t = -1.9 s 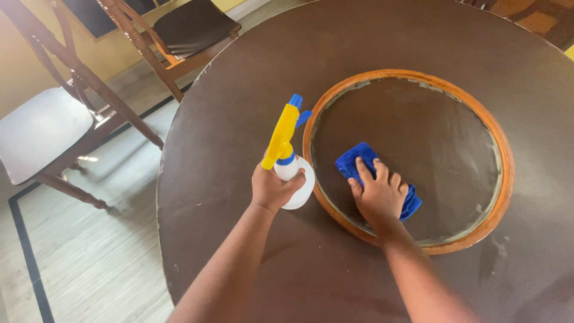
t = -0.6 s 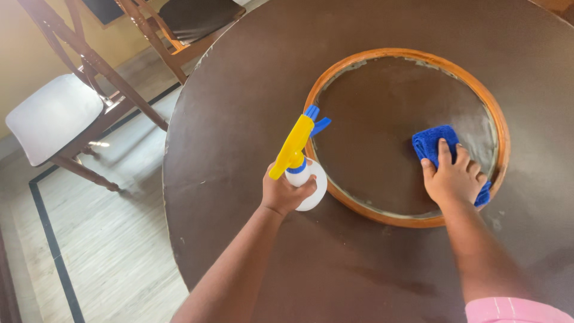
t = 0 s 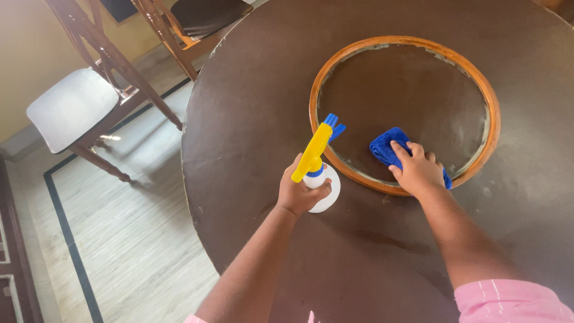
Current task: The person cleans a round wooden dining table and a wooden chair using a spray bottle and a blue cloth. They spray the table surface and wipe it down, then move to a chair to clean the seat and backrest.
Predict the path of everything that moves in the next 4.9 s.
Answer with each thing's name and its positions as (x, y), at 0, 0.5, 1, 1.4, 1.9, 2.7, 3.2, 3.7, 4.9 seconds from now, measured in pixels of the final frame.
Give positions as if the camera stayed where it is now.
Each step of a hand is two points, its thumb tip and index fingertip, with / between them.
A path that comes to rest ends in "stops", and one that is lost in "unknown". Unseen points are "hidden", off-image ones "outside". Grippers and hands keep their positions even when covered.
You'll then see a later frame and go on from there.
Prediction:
white spray bottle with yellow and blue trigger: (317, 172) (306, 194) (285, 216) (262, 226) (251, 218) (222, 222) (241, 237) outside outside
blue cloth: (406, 158) (386, 176) (449, 215) (423, 236) (361, 268) outside outside outside outside
left hand: (329, 183)/(320, 163) (318, 208)/(311, 189) (300, 227)/(293, 208) (277, 239)/(271, 220) (266, 234)/(258, 214) (232, 234)/(238, 158) (259, 235)/(264, 184) outside outside
right hand: (391, 169)/(394, 143) (376, 188)/(372, 162) (434, 221)/(446, 194) (402, 238)/(416, 211) (359, 271)/(370, 241) outside outside outside outside

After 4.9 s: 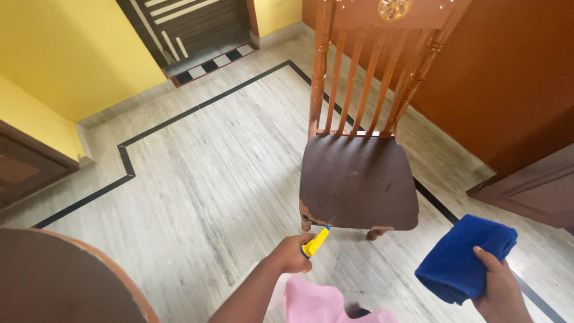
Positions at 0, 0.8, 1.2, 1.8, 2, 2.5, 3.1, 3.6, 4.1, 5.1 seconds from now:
white spray bottle with yellow and blue trigger: (309, 252) (298, 167) (311, 138) (310, 131) (310, 128) (318, 131) (319, 136) (320, 137) (319, 138) (300, 143)
blue cloth: (465, 258) (423, 175) (425, 151) (363, 135) (347, 134) (356, 131) (402, 148) (409, 156) (420, 146) (327, 151)
left hand: (306, 266)/(316, 238) (306, 168)/(300, 146) (315, 142)/(313, 121) (314, 134)/(310, 113) (315, 131)/(311, 111) (321, 136)/(322, 114) (325, 140)/(331, 123) (326, 144)/(334, 127) (324, 143)/(330, 125) (307, 149)/(311, 128)
right hand: (477, 249)/(475, 240) (421, 174)/(431, 162) (408, 155)/(420, 135) (351, 139)/(359, 121) (337, 138)/(341, 121) (350, 134)/(348, 121) (394, 147)/(394, 135) (401, 155)/(403, 143) (407, 150)/(420, 134) (322, 158)/(320, 138)

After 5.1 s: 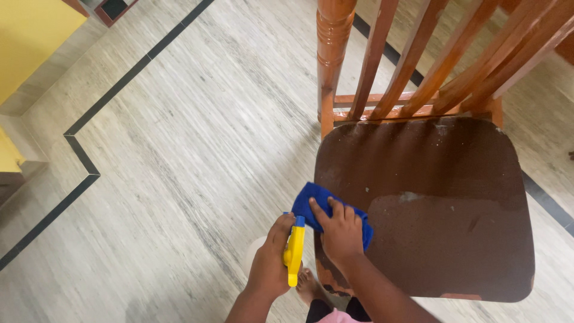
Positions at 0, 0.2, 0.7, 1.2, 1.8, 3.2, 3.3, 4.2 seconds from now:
white spray bottle with yellow and blue trigger: (283, 256) (286, 268) (302, 278) (310, 292) (301, 288) (290, 280) (291, 278) (295, 250)
blue cloth: (331, 218) (334, 234) (406, 209) (487, 231) (418, 263) (472, 294) (482, 279) (378, 164)
left hand: (299, 258)/(293, 216) (303, 268)/(299, 225) (321, 296)/(330, 248) (330, 309)/(351, 283) (316, 296)/(328, 259) (299, 290)/(314, 252) (302, 286)/(312, 248) (304, 256)/(302, 214)
right hand: (326, 231)/(312, 198) (331, 245)/(313, 216) (398, 227)/(404, 190) (479, 253)/(488, 216) (401, 277)/(423, 244) (468, 316)/(435, 285) (478, 300)/(446, 266) (363, 178)/(375, 141)

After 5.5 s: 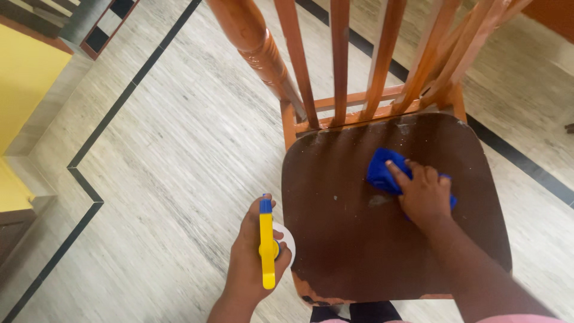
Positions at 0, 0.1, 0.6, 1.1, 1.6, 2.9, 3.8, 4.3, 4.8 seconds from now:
white spray bottle with yellow and blue trigger: (271, 249) (279, 237) (331, 228) (331, 236) (320, 238) (265, 303) outside outside (187, 295)
blue cloth: (405, 179) (433, 166) (395, 158) (412, 152) (461, 191) (425, 263) (335, 284) (335, 264) (395, 179)
left hand: (284, 248)/(267, 198) (293, 238)/(276, 188) (340, 227)/(329, 177) (338, 235)/(331, 185) (329, 240)/(319, 186) (280, 302)/(267, 241) outside/(227, 264) outside/(186, 281) (207, 306)/(182, 219)
right hand: (401, 198)/(389, 164) (424, 183)/(417, 147) (385, 168)/(385, 138) (407, 156)/(388, 136) (450, 207)/(447, 171) (420, 278)/(404, 243) (328, 305)/(338, 267) (330, 271)/(338, 238) (394, 181)/(404, 147)

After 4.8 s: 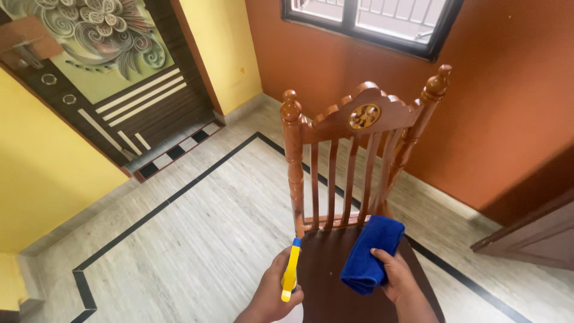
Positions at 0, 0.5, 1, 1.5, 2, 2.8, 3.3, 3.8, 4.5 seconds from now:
white spray bottle with yellow and blue trigger: (290, 284) (295, 216) (282, 188) (262, 167) (256, 160) (264, 162) (262, 165) (257, 162) (274, 164)
blue cloth: (373, 254) (400, 231) (377, 207) (328, 94) (321, 110) (342, 118) (322, 108) (310, 123) (338, 146)
left hand: (299, 290)/(293, 247) (307, 205)/(300, 176) (298, 187)/(294, 155) (275, 163)/(277, 131) (269, 155)/(269, 121) (278, 160)/(276, 124) (276, 163)/(274, 129) (270, 159)/(271, 128) (287, 163)/(289, 130)
right hand: (372, 252)/(375, 240) (400, 228)/(405, 219) (375, 204)/(384, 196) (324, 107)/(339, 79) (316, 128)/(310, 107) (362, 120)/(351, 95) (325, 111)/(328, 88) (306, 141)/(314, 113) (344, 160)/(337, 143)

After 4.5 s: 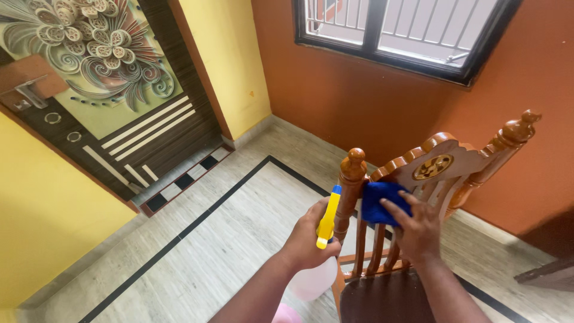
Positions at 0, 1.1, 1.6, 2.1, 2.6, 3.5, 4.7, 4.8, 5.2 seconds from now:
white spray bottle with yellow and blue trigger: (321, 245) (340, 234) (336, 236) (349, 228) (361, 200) (354, 202) (348, 205) (346, 204) (352, 206)
blue cloth: (387, 204) (425, 159) (393, 172) (389, 188) (380, 206) (500, 173) (373, 208) (386, 214) (468, 190)
left hand: (337, 244)/(334, 198) (358, 232)/(357, 186) (358, 236)/(353, 190) (367, 218)/(368, 186) (377, 190)/(385, 162) (365, 199)/(382, 172) (358, 204)/(380, 178) stops
right hand: (394, 220)/(386, 201) (409, 172)/(399, 146) (391, 199)/(377, 176) (381, 212)/(381, 187) (376, 228)/(371, 208) (493, 183)/(522, 167) (380, 226)/(372, 209) (391, 225)/(380, 212) (467, 203)/(470, 187)

